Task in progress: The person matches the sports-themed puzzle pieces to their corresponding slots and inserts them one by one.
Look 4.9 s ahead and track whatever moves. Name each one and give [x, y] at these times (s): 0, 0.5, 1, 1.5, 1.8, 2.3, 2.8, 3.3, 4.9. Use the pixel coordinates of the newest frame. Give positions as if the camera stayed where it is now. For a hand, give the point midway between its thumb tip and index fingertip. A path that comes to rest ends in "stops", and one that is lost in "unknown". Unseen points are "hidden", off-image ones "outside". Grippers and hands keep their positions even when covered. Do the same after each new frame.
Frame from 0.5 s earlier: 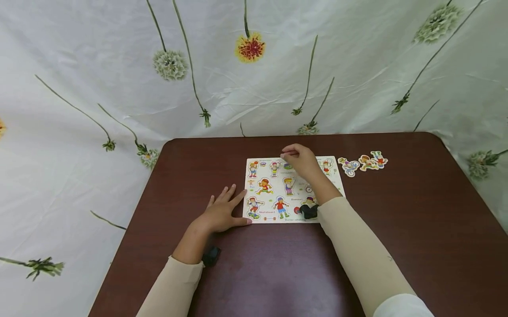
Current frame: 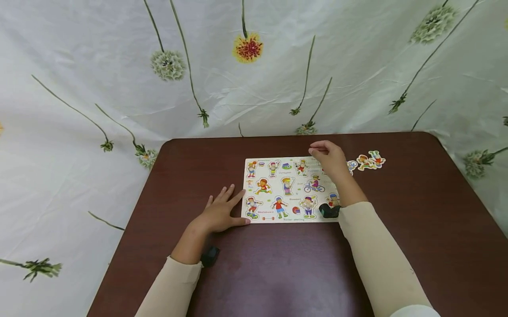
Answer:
cyclist puzzle piece: [352, 166] [352, 166] [346, 167] [347, 166] [342, 163] [320, 177] [312, 183] stops
right hand: [300, 147] [330, 148] [335, 165] [336, 165] [333, 164] [314, 176] [304, 184] [303, 185] [353, 156]

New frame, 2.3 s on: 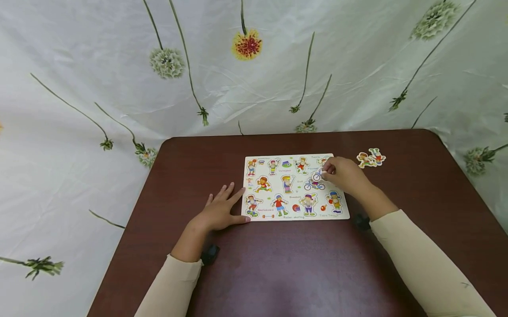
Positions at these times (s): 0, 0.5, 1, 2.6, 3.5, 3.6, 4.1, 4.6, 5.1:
cyclist puzzle piece: [320, 174] [312, 181] stops
orange runner puzzle piece: [365, 160] [365, 160] [365, 160] [365, 160] [362, 161] [362, 160] [347, 155] [313, 161] [281, 172]
right hand: [314, 174] [304, 182] [303, 183] [353, 153] [355, 160] [354, 159] [339, 155] [304, 162] [270, 173]

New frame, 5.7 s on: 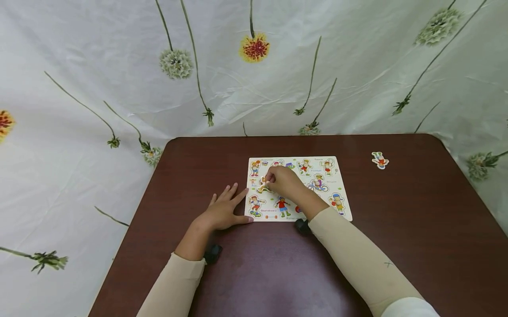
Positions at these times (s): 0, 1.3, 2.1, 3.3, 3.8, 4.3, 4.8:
red-shirted roller skater puzzle piece: [380, 160] [380, 160] [380, 160] [378, 159] [378, 160] [370, 160] [341, 164]
right hand: [257, 184] [262, 171] [327, 149] [368, 159] [369, 159] [359, 161] [329, 165]

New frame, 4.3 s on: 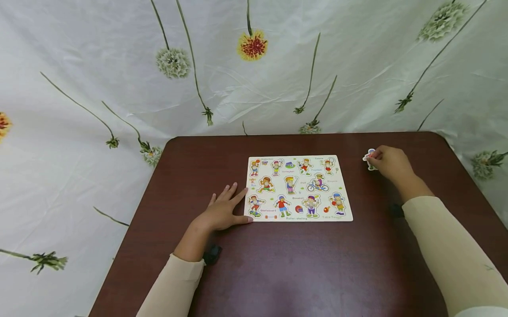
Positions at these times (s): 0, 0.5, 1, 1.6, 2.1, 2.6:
red-shirted roller skater puzzle piece: [371, 159] [341, 163] [301, 186] [282, 203] [282, 207] hidden
right hand: [360, 160] [329, 164] [289, 188] [272, 204] [270, 206] unknown

